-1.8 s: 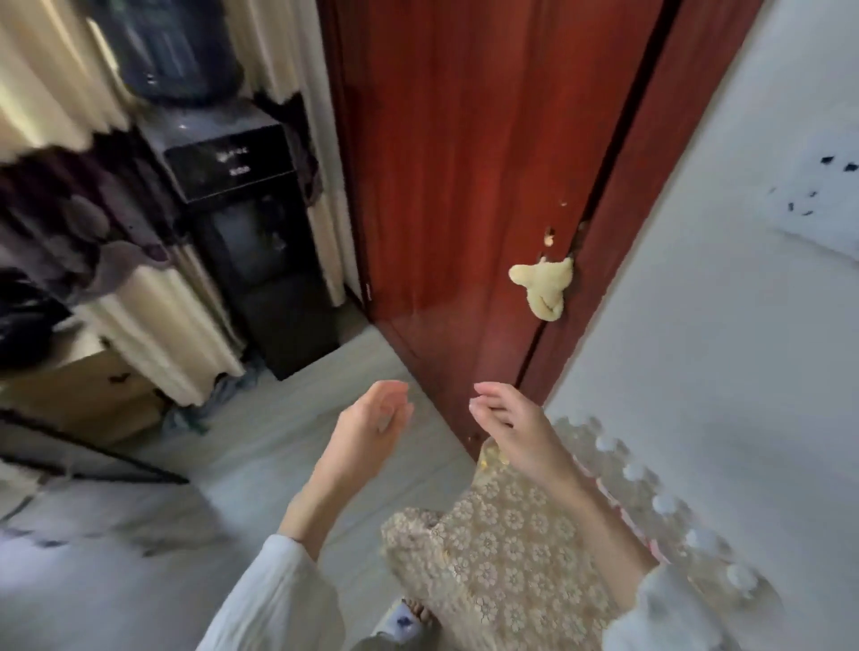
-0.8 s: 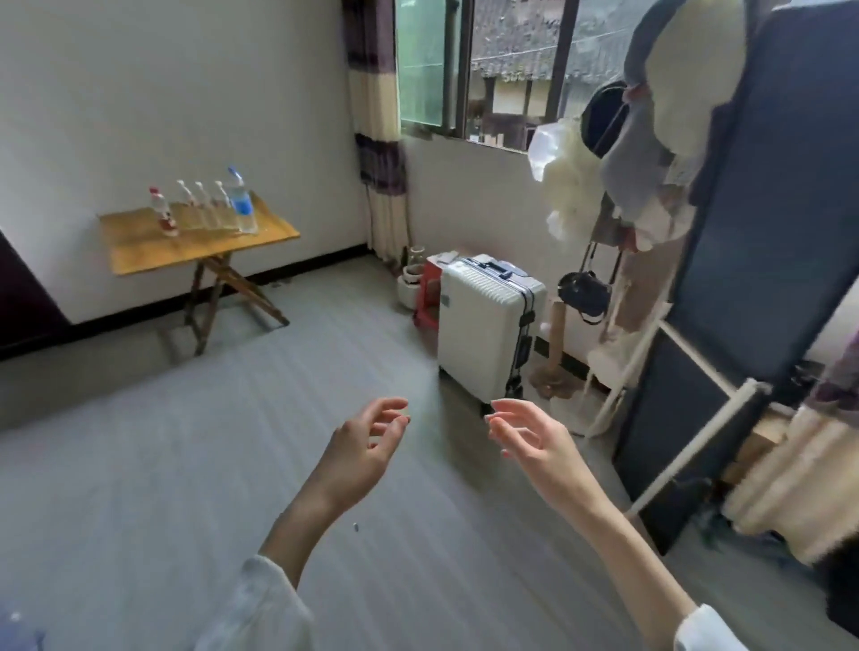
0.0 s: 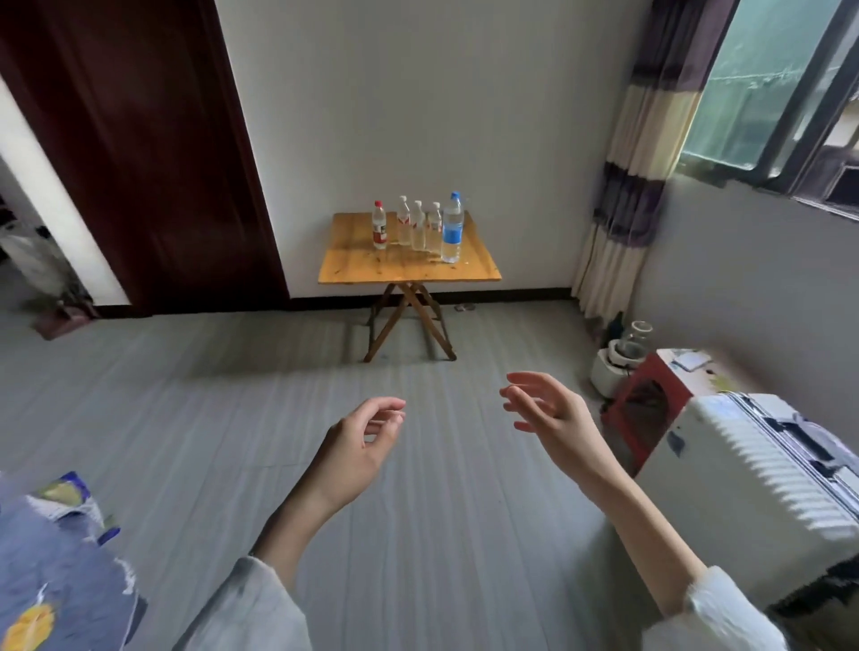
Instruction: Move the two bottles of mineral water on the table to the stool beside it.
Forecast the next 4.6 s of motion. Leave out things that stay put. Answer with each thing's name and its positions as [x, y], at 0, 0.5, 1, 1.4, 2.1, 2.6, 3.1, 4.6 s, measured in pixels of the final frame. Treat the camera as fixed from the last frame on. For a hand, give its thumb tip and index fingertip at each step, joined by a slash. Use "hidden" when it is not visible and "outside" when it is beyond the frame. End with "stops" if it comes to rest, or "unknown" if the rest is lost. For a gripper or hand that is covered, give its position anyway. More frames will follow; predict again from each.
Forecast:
small water bottle with red cap: [378, 227] [378, 227] [378, 227] [378, 227] [378, 227] [379, 224] [377, 223] [583, 398]
small water bottle with white cap: [404, 221] [404, 221] [404, 221] [404, 221] [404, 221] [401, 221] [396, 215] [550, 441]
left hand: [400, 416]/[411, 409] [394, 276]/[401, 269] [396, 218]/[401, 215] [396, 194]/[399, 192] [377, 204]/[373, 201] [382, 203]/[379, 203] [379, 196]/[377, 200] [597, 357]/[614, 356]
right hand: [507, 388]/[502, 378] [451, 253]/[448, 251] [431, 202]/[430, 202] [424, 179]/[423, 181] [402, 191]/[402, 188] [400, 202]/[400, 198] [395, 196]/[398, 192] [559, 382]/[571, 395]

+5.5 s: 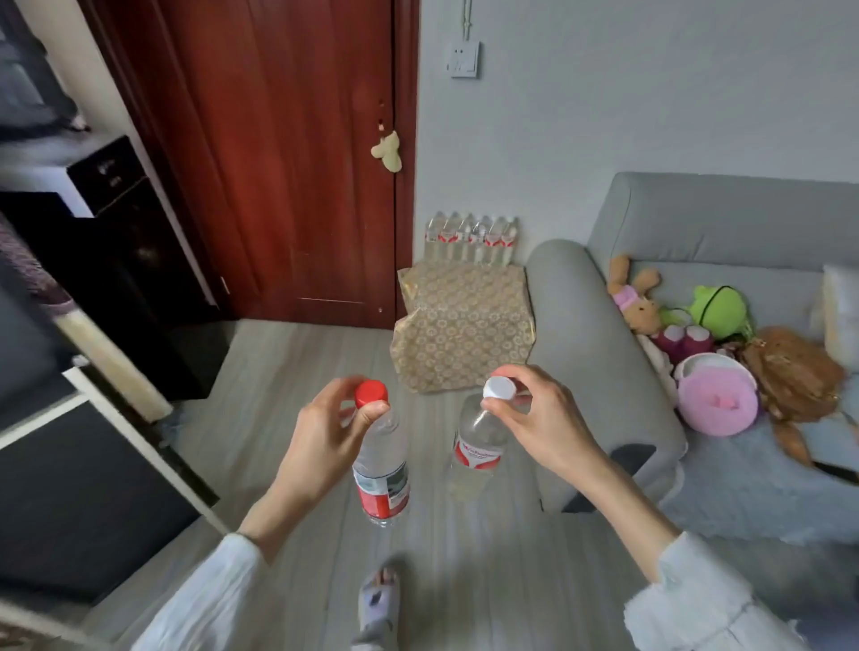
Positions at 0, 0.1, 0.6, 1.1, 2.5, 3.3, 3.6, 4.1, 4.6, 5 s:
small water bottle with red cap: [380, 459] [392, 401] [418, 224] [435, 216] [433, 228] [433, 231] [433, 231] hidden hidden hidden
small water bottle with white cap: [481, 438] [481, 393] [469, 234] [468, 217] [447, 235] [449, 237] [449, 237] hidden hidden hidden
left hand: [388, 403]/[378, 392] [397, 354]/[391, 346] [430, 194]/[421, 211] [440, 208]/[437, 201] [438, 226]/[437, 221] [423, 203]/[420, 201] [382, 190]/[379, 187] [323, 348]/[311, 342] unknown
right hand: [483, 402]/[489, 380] [481, 358]/[485, 343] [472, 212]/[477, 203] [468, 200]/[471, 195] [446, 224]/[448, 219] [440, 189]/[437, 190] [393, 180]/[386, 181] [321, 307]/[305, 313] unknown

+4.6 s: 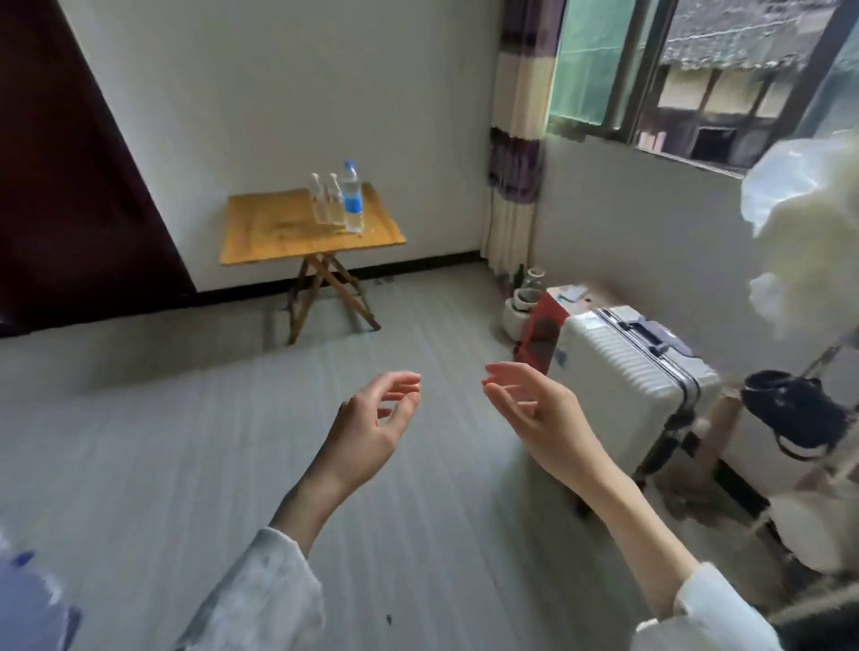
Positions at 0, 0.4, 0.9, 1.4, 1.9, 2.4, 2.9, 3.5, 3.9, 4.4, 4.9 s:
small water bottle with white cap: [319, 200] [319, 200] [319, 200] [319, 200] [319, 200] [319, 198] [319, 206] [313, 187] [341, 195] [385, 253] [438, 355]
small water bottle with white cap: [336, 200] [336, 200] [336, 200] [336, 200] [336, 200] [334, 200] [335, 206] [328, 188] [357, 202] [373, 268] [382, 392]
left hand: [416, 389]/[426, 377] [329, 261]/[335, 253] [275, 191]/[280, 185] [286, 170]/[290, 166] [295, 166]/[297, 165] [314, 173]/[311, 168] [313, 179]/[311, 178] [309, 152]/[312, 155] [336, 155]/[340, 152] [379, 203]/[383, 197] [428, 280]/[446, 296]
right hand: [484, 387]/[481, 370] [378, 250]/[375, 245] [316, 182]/[313, 181] [314, 160]/[313, 161] [316, 155]/[316, 154] [327, 174]/[333, 169] [324, 181]/[331, 177] [318, 158]/[326, 154] [339, 165]/[352, 164] [364, 209]/[374, 213] [385, 312]/[382, 322]

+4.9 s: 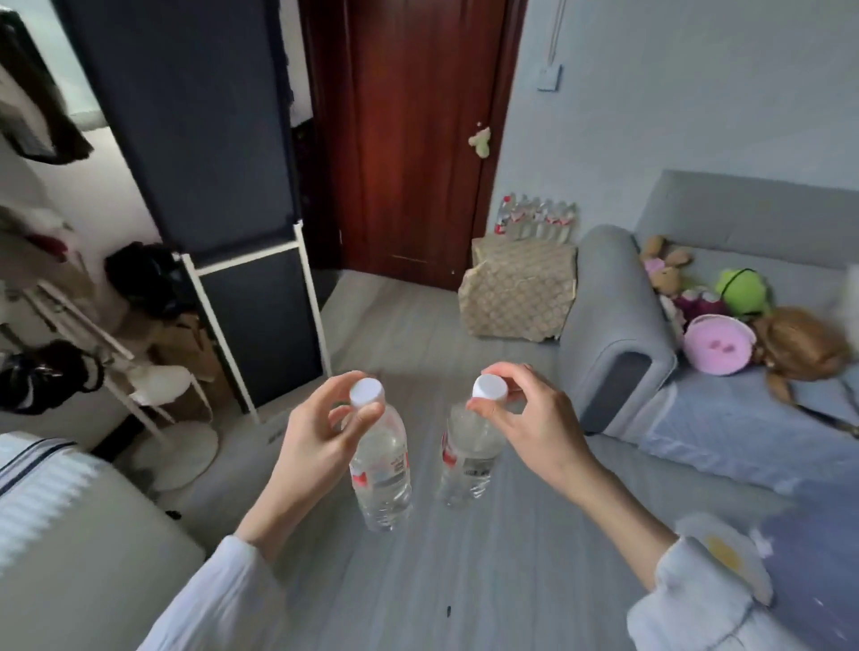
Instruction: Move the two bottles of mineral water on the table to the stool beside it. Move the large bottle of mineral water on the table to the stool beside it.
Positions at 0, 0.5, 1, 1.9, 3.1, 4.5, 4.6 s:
small water bottle with white cap: [378, 459] [488, 270] [511, 204] [539, 177] [533, 204] [544, 146] hidden
small water bottle with white cap: [472, 446] [534, 279] [548, 214] [559, 179] [543, 205] [551, 145] hidden
left hand: [383, 401]/[378, 381] [491, 235]/[485, 232] [514, 180]/[513, 179] [542, 176]/[541, 172] [529, 208]/[534, 205] [487, 170]/[479, 170] [488, 175]/[479, 174]
right hand: [465, 404]/[482, 378] [531, 251]/[540, 242] [545, 193]/[550, 189] [557, 175]/[562, 174] [543, 206]/[546, 204] [496, 158]/[490, 157] [493, 160]/[487, 160]

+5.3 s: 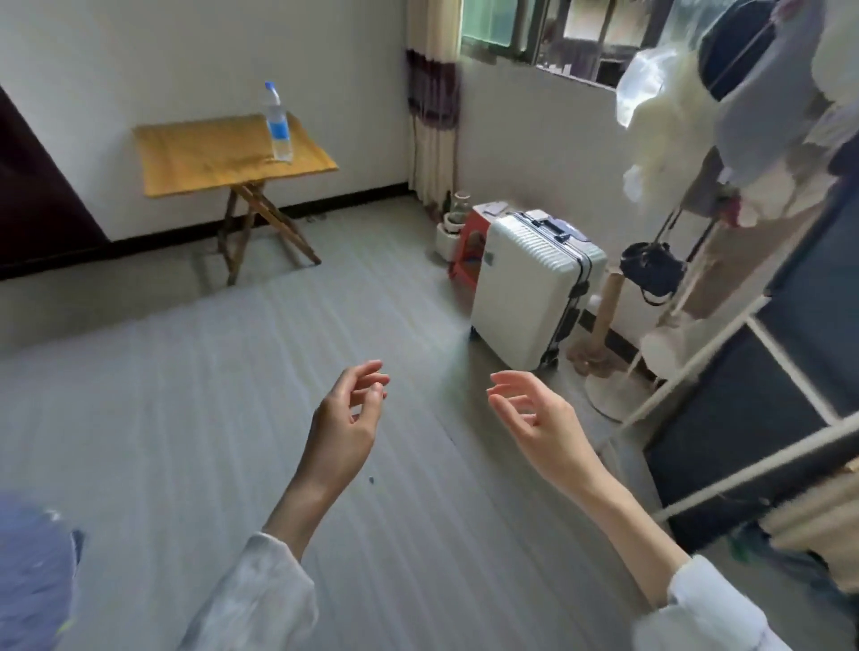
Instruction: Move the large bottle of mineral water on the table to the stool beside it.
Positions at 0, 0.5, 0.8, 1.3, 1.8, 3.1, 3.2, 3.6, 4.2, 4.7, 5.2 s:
large water bottle with blue cap and label: [278, 125] [278, 125] [278, 125] [278, 125] [278, 125] [278, 117] [279, 119] [282, 137] [286, 112] [309, 104] [343, 131]
left hand: [375, 385]/[386, 363] [289, 227]/[298, 214] [258, 184]/[264, 174] [220, 114]/[225, 106] [240, 109]/[243, 104] [272, 101]/[267, 94] [273, 103]/[266, 96] [278, 116]/[271, 114] [280, 94]/[275, 89] [298, 84]/[306, 75] [327, 111]/[348, 93]
right hand: [492, 397]/[489, 380] [355, 219]/[355, 214] [318, 166]/[317, 163] [266, 103]/[265, 100] [274, 97]/[275, 98] [273, 106]/[284, 102] [274, 106]/[285, 104] [281, 122]/[288, 121] [283, 96]/[293, 92] [303, 92]/[317, 79] [330, 108]/[353, 103]

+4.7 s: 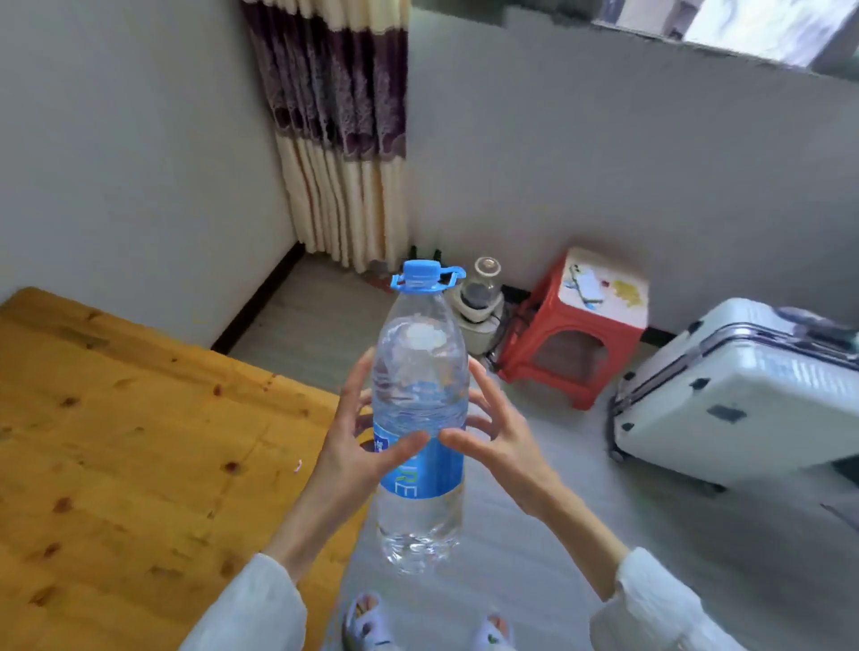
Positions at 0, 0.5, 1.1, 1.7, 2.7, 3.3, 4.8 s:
large water bottle with blue cap and label: [420, 423] outside outside outside hidden hidden outside
left hand: [429, 438]/[376, 349] outside outside outside unknown
right hand: [433, 433]/[461, 357] outside outside unknown

